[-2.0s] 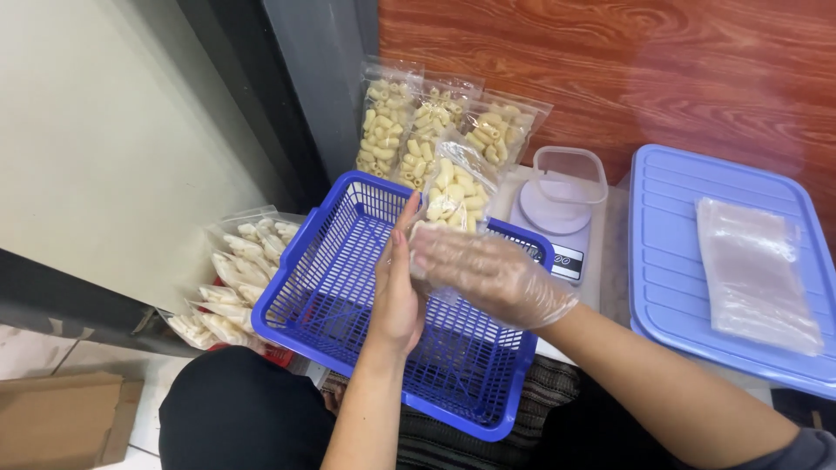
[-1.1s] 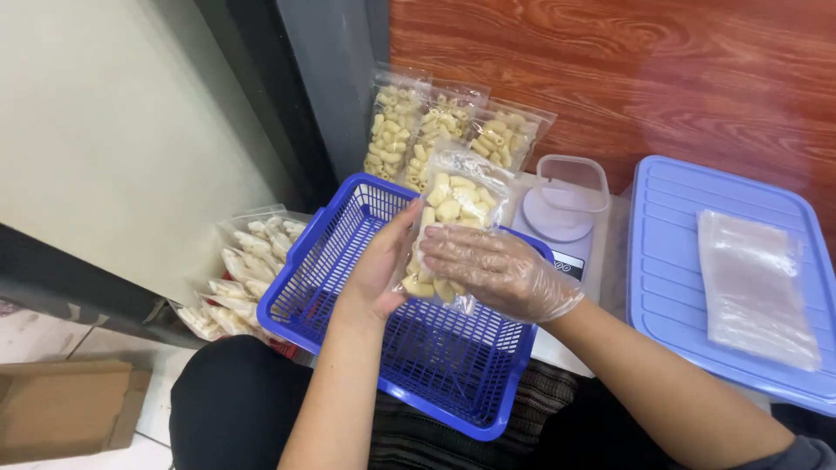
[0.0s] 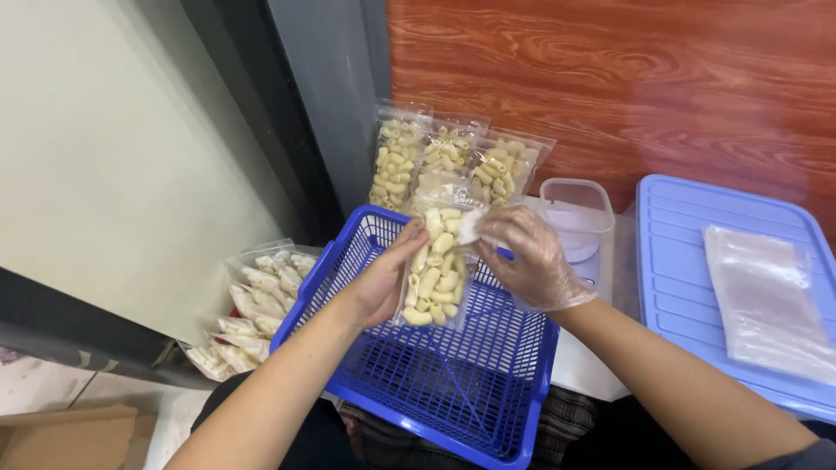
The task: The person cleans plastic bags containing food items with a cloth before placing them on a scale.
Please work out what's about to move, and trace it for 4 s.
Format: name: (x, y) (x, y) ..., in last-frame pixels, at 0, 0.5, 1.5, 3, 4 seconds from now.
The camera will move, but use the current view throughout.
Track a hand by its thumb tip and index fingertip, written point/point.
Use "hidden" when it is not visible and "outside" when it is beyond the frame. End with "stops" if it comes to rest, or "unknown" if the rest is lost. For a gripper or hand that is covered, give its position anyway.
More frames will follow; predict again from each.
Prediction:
clear bag of macaroni snacks: (438, 257) (448, 271) (445, 284) (433, 300) (430, 304)
small white cloth: (470, 227) (485, 227) (452, 243) hidden (432, 270)
left hand: (429, 237)/(445, 220) (463, 287)/(461, 233) (472, 293)/(457, 222) (389, 219)/(453, 221) (427, 224)/(452, 242)
right hand: (475, 243)/(472, 229) (476, 236)/(481, 218) (455, 251)/(455, 240) (437, 312)/(410, 307) (448, 278)/(426, 270)

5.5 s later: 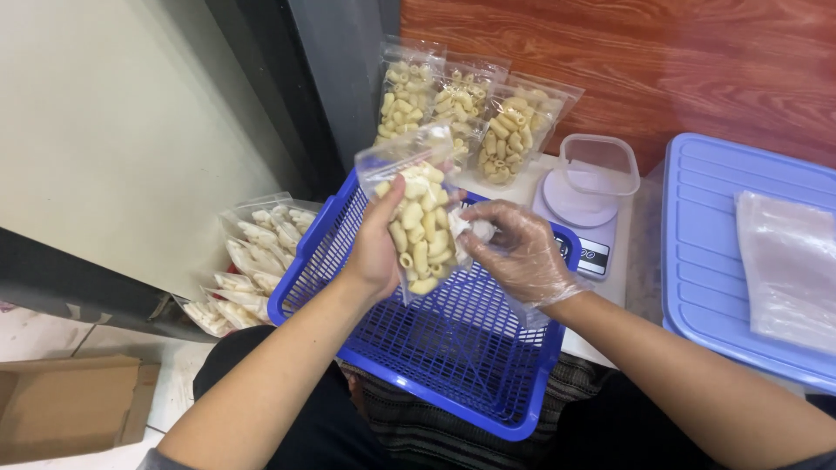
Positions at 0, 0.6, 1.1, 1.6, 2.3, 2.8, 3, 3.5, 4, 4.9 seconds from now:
clear bag of macaroni snacks: (415, 215) (441, 248) (450, 253) (453, 254) (459, 244) (453, 244) (450, 246) (441, 262) (455, 267) (449, 253)
small white cloth: (468, 230) (486, 206) (493, 200) (442, 240) (484, 187) (510, 180) (508, 192) (478, 215) (458, 224) (459, 213)
left hand: (397, 172)/(433, 183) (448, 226)/(457, 215) (462, 239)/(469, 203) (476, 257)/(476, 200) (470, 256)/(470, 194) (470, 250)/(466, 188) (475, 239)/(458, 201) (454, 228)/(463, 192) (478, 263)/(476, 207) (462, 255)/(469, 215)
right hand: (460, 238)/(464, 216) (473, 216)/(481, 194) (481, 208)/(489, 184) (457, 237)/(451, 230) (482, 199)/(480, 188) (502, 192)/(503, 173) (496, 204)/(503, 179) (461, 229)/(473, 200) (458, 233)/(459, 214) (465, 220)/(456, 210)

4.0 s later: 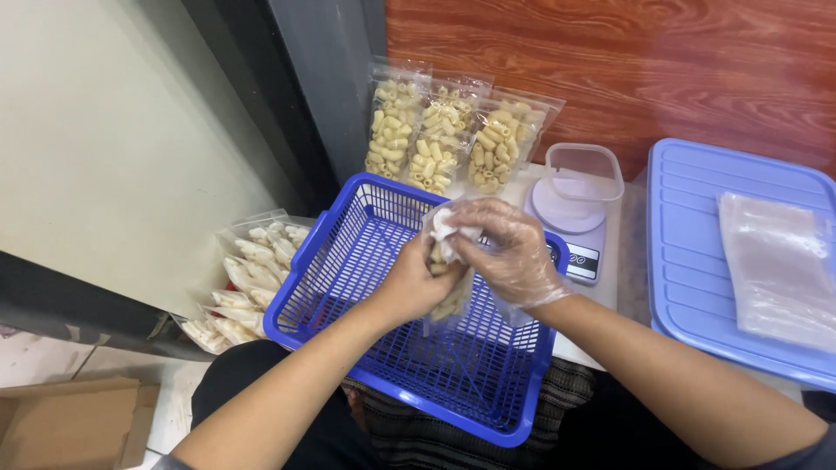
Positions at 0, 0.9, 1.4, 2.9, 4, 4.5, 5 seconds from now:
clear bag of macaroni snacks: (447, 272) (441, 258) (425, 234) (448, 236) (452, 263) (454, 243) (446, 228)
small white cloth: (448, 230) (449, 219) (440, 244) hidden (452, 221) (514, 186) (497, 253)
left hand: (469, 267)/(466, 213) (453, 261)/(459, 221) (433, 231)/(429, 201) (434, 207)/(454, 193) (474, 281)/(470, 236) (472, 273)/(468, 228) (457, 234)/(445, 211)
right hand: (449, 239)/(449, 220) (455, 226)/(446, 216) (445, 254)/(434, 242) (433, 271)/(426, 264) (462, 227)/(457, 214) (515, 177)/(516, 171) (472, 222)/(476, 236)

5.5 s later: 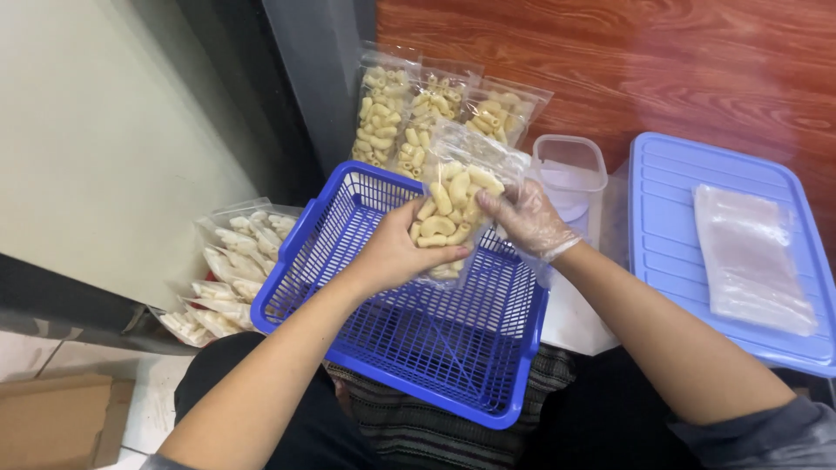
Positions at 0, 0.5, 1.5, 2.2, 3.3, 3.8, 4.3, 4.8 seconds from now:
clear bag of macaroni snacks: (460, 202) (592, 102) (603, 163) (613, 161) (603, 165) (602, 171) (599, 173) (614, 165)
blue plastic basket: (402, 294) (402, 294) (385, 265) (405, 262) stops
small clear plastic tub: (568, 168) (568, 168) (568, 168) (568, 168) (568, 168) (568, 168) (568, 168) (588, 202)
left hand: (462, 259)/(445, 215) (390, 257)/(388, 190) (291, 216)/(310, 159) (536, 288)/(539, 279) (565, 337)/(554, 278) (564, 340)/(557, 286) (571, 338)/(579, 286) (561, 230)/(552, 223)
right hand: (472, 201)/(485, 202) (656, 99)/(651, 95) (655, 150)/(647, 143) (671, 147)/(662, 139) (655, 155)/(650, 142) (651, 158)/(645, 145) (648, 158)/(641, 147) (659, 147)/(659, 143)

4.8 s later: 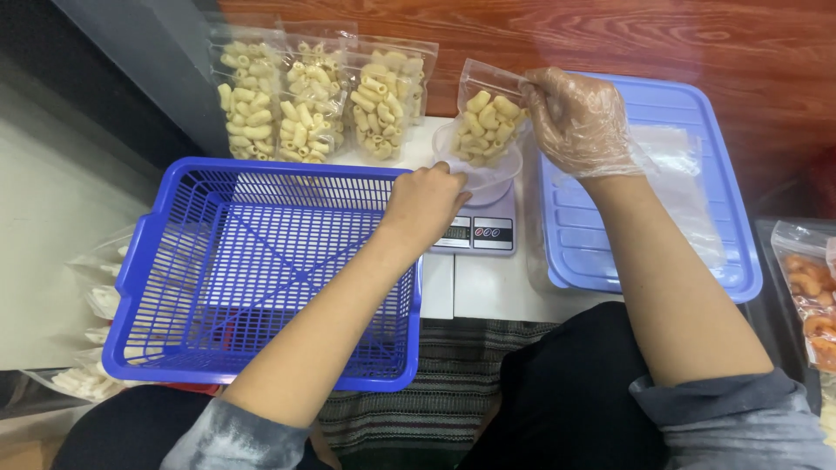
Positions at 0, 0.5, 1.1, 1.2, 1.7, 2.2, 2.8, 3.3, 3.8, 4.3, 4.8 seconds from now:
clear bag of macaroni snacks: (490, 116) (491, 117) (498, 103) (499, 100) (505, 90) (511, 81) (517, 76) (517, 78) (510, 80) (484, 119) (475, 123)
left hand: (462, 194)/(453, 188) (461, 196)/(447, 183) (458, 193)/(450, 168) (459, 190)/(450, 178) (449, 175)/(425, 157) (447, 183)/(429, 176) (476, 259)/(483, 247) (471, 269)/(478, 256) (465, 222)/(471, 202) (320, 197)/(320, 173) (220, 205)/(216, 187)
right hand: (529, 88)/(527, 84) (539, 91)/(532, 86) (558, 75)/(552, 69) (563, 73)/(555, 69) (572, 64)/(566, 61) (585, 54)/(581, 52) (598, 53)/(594, 46) (595, 52)/(591, 47) (590, 53)/(585, 47) (538, 90)/(531, 85) (548, 72)/(547, 88)

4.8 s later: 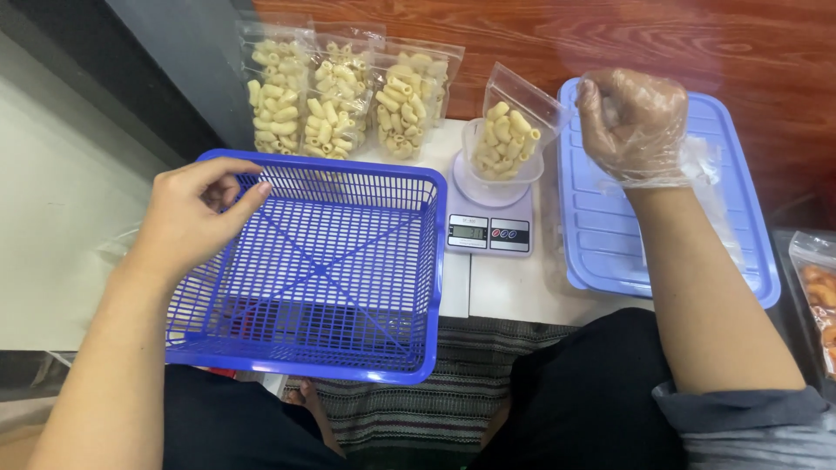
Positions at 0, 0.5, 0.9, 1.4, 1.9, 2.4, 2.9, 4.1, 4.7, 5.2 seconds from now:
clear bag of macaroni snacks: (511, 129) (511, 129) (511, 129) (516, 115) (304, 161) (250, 161) (263, 159) stops
small white cloth: hidden hidden hidden hidden hidden hidden (384, 86) hidden (463, 162) (403, 202)
blue plastic basket: (295, 265) (295, 265) (295, 265) (319, 268) (348, 267) (343, 275) (319, 269) stops
clear bag of macaroni snacks: (402, 108) (402, 108) (402, 108) (402, 108) (402, 108) (402, 108) (402, 108) (430, 59) (399, 236) (410, 262)
left hand: (262, 191)/(258, 173) (264, 194)/(257, 177) (253, 191)/(247, 178) (211, 174)/(194, 149) (206, 192)/(203, 191) (197, 197)/(212, 199) (193, 189)/(164, 162) (278, 201)/(262, 182) (415, 225)/(397, 185) (427, 266)/(396, 209)
right hand: (586, 79)/(584, 95) (590, 77)/(588, 92) (572, 78)/(580, 68) (585, 86)/(580, 80) (362, 113)/(353, 104) (280, 131)/(271, 121) (358, 85)/(351, 70) (476, 24)/(476, 18) (469, 177)/(464, 145) (418, 203)/(408, 191)

